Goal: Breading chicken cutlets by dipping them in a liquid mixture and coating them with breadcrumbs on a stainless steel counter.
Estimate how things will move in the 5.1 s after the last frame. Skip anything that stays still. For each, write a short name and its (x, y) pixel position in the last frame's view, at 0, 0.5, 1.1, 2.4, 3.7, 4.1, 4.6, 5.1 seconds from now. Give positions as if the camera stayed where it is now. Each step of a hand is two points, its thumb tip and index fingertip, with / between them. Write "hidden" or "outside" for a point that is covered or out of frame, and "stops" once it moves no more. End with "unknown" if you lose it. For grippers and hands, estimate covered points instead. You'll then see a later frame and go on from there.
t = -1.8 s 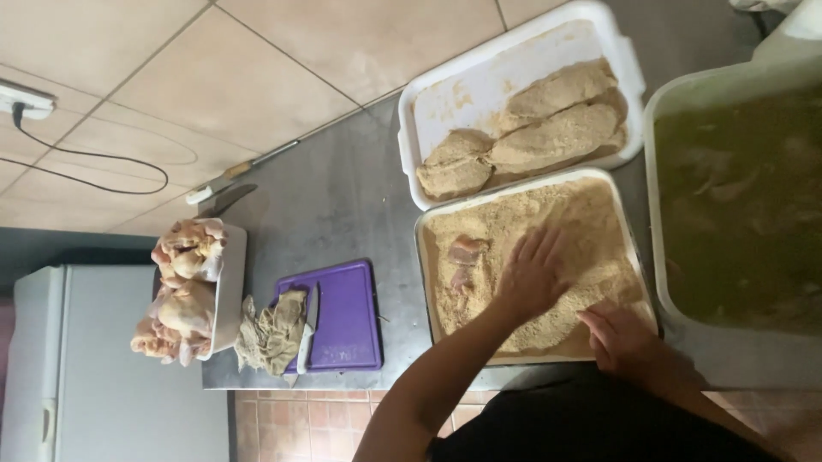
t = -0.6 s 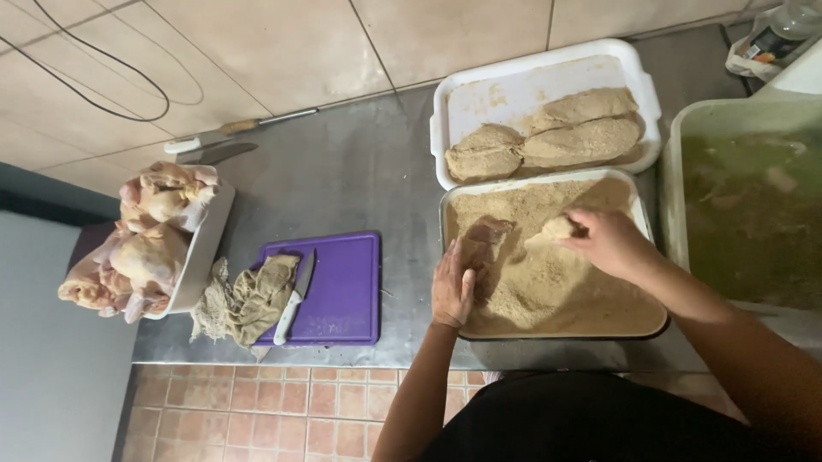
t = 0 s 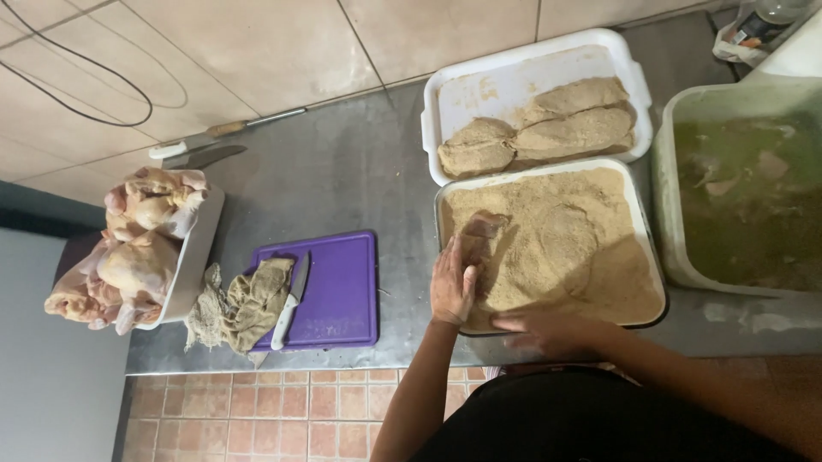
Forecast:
left hand: (472, 269)/(458, 236) (545, 244)/(533, 207) (610, 227)/(611, 192) (624, 275)/(623, 225) (554, 237)/(549, 207) (608, 210)/(619, 184) (640, 231)/(630, 191) (631, 261)/(636, 220)
right hand: (507, 346)/(489, 321) (544, 288)/(537, 274) (597, 318)/(591, 312) (604, 292)/(612, 299) (591, 279)/(591, 278) (608, 299)/(597, 289) (613, 299)/(605, 290) (601, 294)/(600, 286)

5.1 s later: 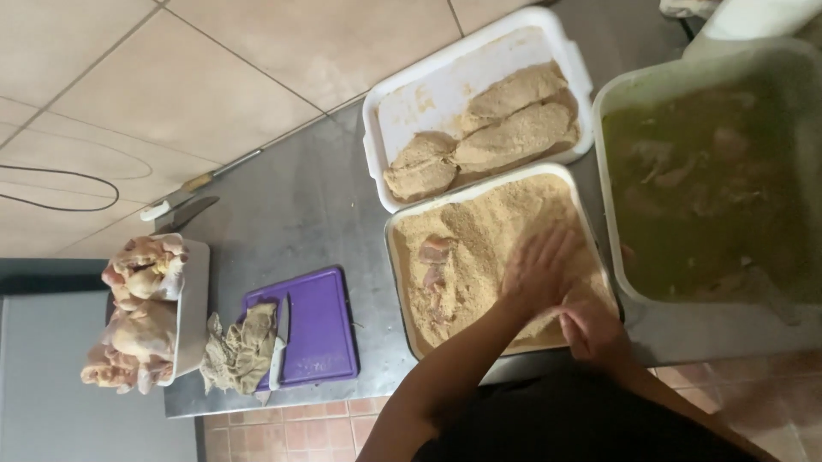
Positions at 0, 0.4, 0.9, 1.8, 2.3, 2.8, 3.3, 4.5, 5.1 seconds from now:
small breaded chicken cutlet: hidden hidden hidden (519, 259) (497, 135) (393, 153) (420, 157) stops
chicken cutlet: (437, 249) (437, 249) (437, 249) (437, 249) (437, 249) (437, 249) (437, 249) (447, 244) (480, 283)
left hand: (579, 276)/(578, 231) (570, 289)/(565, 237) (409, 262)/(461, 228) (420, 304)/(407, 276) (417, 303)/(402, 276) stops
right hand: (550, 316)/(550, 306) (551, 316)/(551, 305) (461, 269)/(450, 240) (523, 267)/(523, 238) (484, 144)/(490, 130) (390, 142)/(396, 135) (450, 192)/(457, 194) (455, 249)/(459, 227) (500, 324)/(492, 265)

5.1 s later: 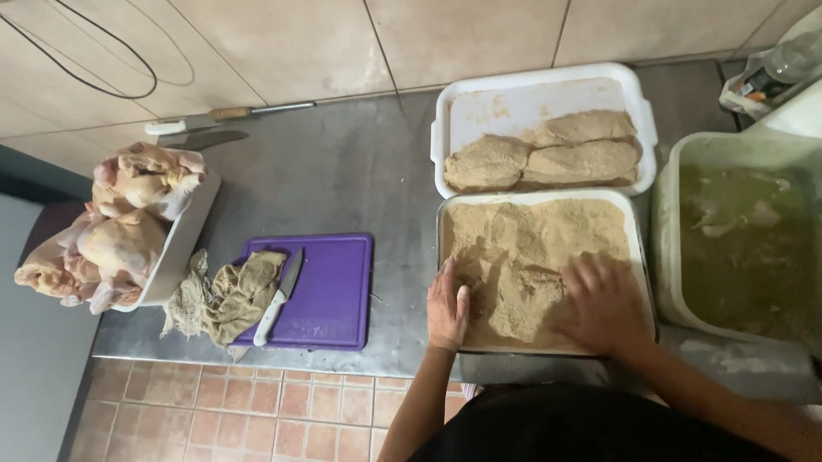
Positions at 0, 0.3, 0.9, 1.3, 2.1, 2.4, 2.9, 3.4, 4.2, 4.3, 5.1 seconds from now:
left hand: (463, 290)/(451, 260) (464, 290)/(451, 260) (464, 290)/(451, 261) (464, 290)/(452, 261) (575, 268)/(574, 239) (596, 260)/(585, 222) (600, 281)/(596, 238) (550, 268)/(545, 232) (459, 289)/(443, 257) (460, 289)/(444, 257) (584, 268)/(580, 231)
right hand: (546, 326)/(559, 267) (562, 291)/(563, 274) (551, 282)/(544, 272) (558, 281)/(565, 252) (573, 270)/(567, 249) (607, 328)/(598, 311) (608, 326)/(601, 311) (574, 268)/(585, 259) (531, 340)/(530, 291) (538, 326)/(554, 269) (584, 310)/(577, 293)

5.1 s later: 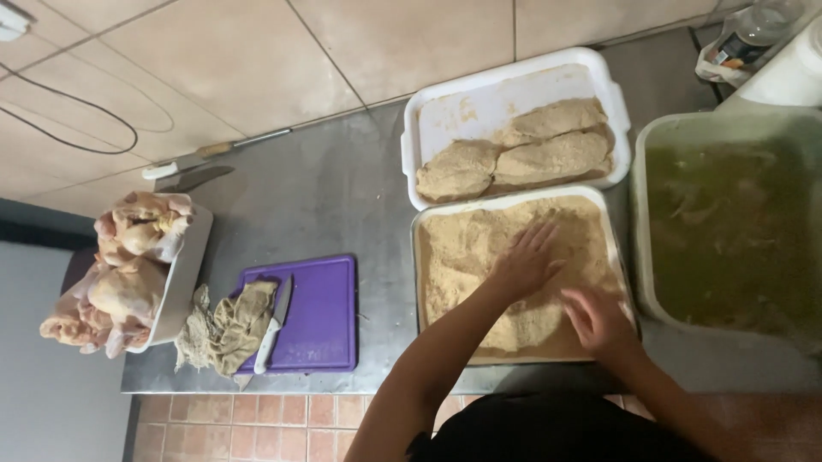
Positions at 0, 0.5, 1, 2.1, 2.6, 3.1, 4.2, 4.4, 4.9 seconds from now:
chicken cutlet: hidden hidden hidden hidden hidden hidden (525, 277) (500, 293) (500, 293)
left hand: (564, 264)/(557, 226) (578, 264)/(569, 227) (581, 307)/(564, 252) (441, 298)/(430, 264) (439, 300)/(428, 266) (440, 301)/(428, 268) (441, 298)/(432, 267) (441, 300)/(432, 270) (461, 287)/(454, 258)
right hand: (567, 307)/(560, 290) (582, 326)/(573, 313) (580, 325)/(573, 313) (487, 280)/(485, 268) (512, 267)/(526, 257) (519, 264)/(540, 225) (532, 294)/(519, 277) (533, 347)/(522, 287) (520, 285)/(510, 263)

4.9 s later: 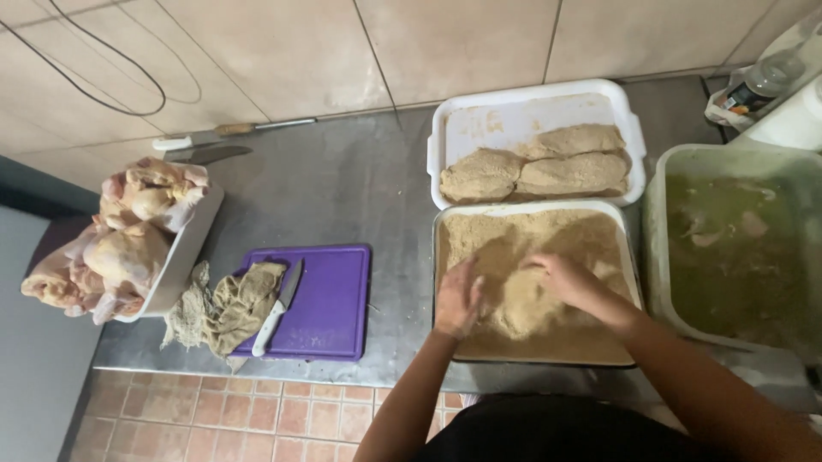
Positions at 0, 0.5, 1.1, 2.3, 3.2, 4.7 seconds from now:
chicken cutlet: (527, 290) hidden hidden (550, 278) (568, 145) (572, 142)
left hand: (485, 281)/(479, 253) (585, 260)/(557, 225) (601, 290)/(576, 230) (467, 295)/(451, 255) (471, 286)/(450, 251) (453, 294)/(442, 256)
right hand: (538, 287)/(529, 265) (593, 330)/(582, 309) (589, 339)/(588, 317) (554, 284)/(555, 267) (603, 137)/(599, 137) (540, 267)/(541, 246)

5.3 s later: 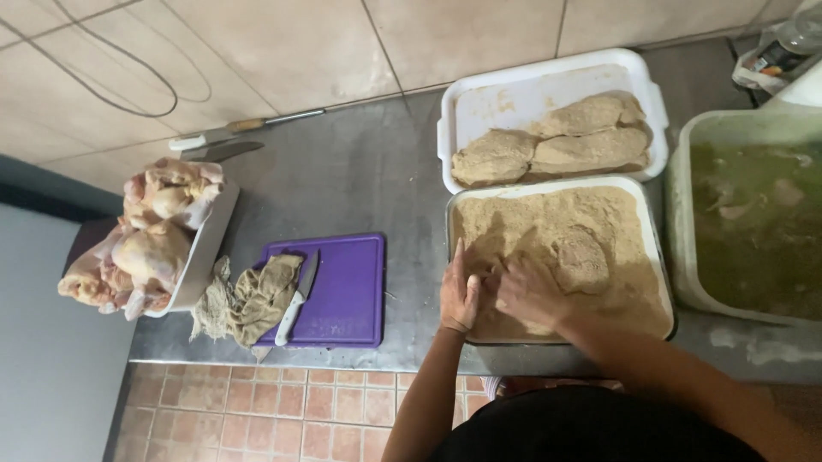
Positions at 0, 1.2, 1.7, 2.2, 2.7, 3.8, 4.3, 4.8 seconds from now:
metal fork: hidden hidden hidden (808, 180) (738, 174) hidden hidden hidden
left hand: (474, 276)/(459, 238) (613, 255)/(603, 212) (626, 258)/(598, 220) (626, 257)/(599, 219) (627, 258)/(599, 221) (498, 240)/(479, 217) (587, 227)/(600, 225) (644, 262)/(623, 210)
right hand: (504, 304)/(509, 291) outside (784, 209)/(778, 218) outside (746, 200)/(728, 193) unknown

